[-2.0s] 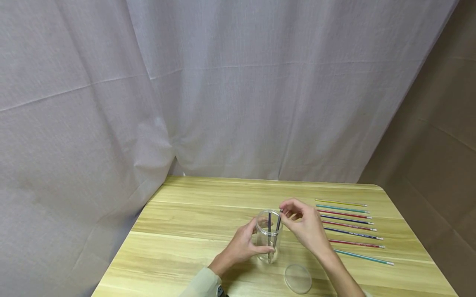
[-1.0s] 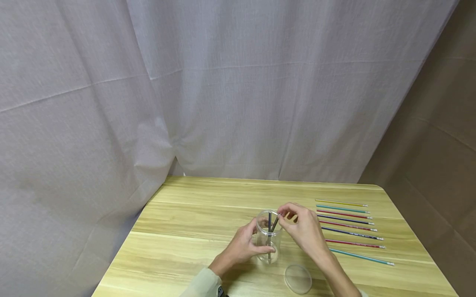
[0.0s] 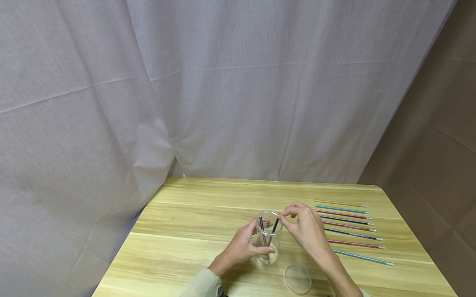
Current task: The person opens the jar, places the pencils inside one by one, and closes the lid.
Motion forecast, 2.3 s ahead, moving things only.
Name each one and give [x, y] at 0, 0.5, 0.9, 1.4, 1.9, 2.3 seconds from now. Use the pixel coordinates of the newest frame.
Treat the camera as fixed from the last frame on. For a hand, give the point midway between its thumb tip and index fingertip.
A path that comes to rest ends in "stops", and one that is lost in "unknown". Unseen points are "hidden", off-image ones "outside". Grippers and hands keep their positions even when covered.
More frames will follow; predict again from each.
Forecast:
right hand: [286, 216] [286, 216] [286, 216] [292, 214] [322, 225] [330, 236]

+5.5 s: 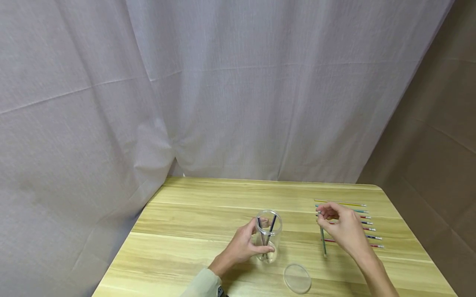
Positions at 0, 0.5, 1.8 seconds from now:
teal pencil: [322, 234] [309, 219] [299, 191]
right hand: [325, 213] [325, 205] [320, 172]

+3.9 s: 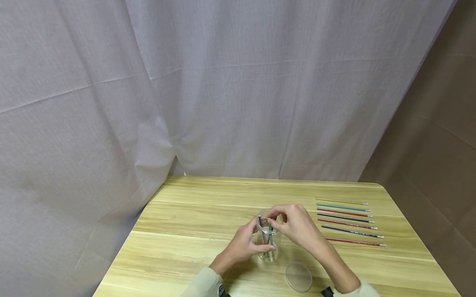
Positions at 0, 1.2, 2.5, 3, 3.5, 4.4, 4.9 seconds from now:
red patterned pencil: [354, 242] [354, 242] [354, 242] [354, 241] [354, 242] [338, 240] [322, 234]
right hand: [275, 219] [312, 208] [334, 234] [334, 236] [333, 236] [320, 228] [313, 221]

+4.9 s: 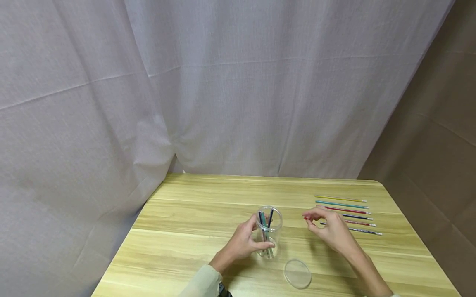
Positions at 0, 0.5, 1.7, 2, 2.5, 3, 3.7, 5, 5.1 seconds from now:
red patterned pencil: [321, 231] [312, 227] [298, 206] [296, 201] [285, 204] [276, 216] [268, 231] stops
right hand: [312, 218] [311, 209] [315, 188] [315, 184] [300, 185] [281, 199] [269, 214] stops

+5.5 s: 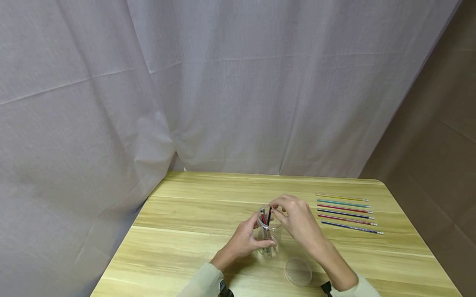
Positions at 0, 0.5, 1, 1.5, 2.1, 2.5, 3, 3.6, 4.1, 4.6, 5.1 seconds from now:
dark blue patterned pencil: [352, 227] [352, 227] [352, 227] [352, 227] [354, 227] [354, 228] [352, 242] [334, 231] [325, 224] [316, 216] [305, 207]
right hand: [278, 208] [302, 203] [328, 208] [335, 220] [337, 221] [334, 222] [330, 224] [322, 213] [317, 205] [315, 197] [317, 189]

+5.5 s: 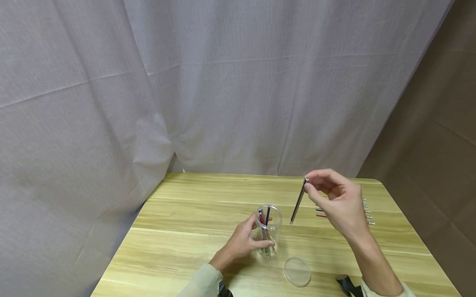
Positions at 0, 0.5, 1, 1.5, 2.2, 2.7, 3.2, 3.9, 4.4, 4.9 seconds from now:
dark blue patterned pencil: [298, 202] [291, 195] [283, 202] [278, 214] [274, 225] [268, 230] stops
right hand: [313, 183] [306, 178] [294, 184] [285, 195] [280, 206] [279, 207] [287, 203] [316, 197] [329, 204] [330, 210]

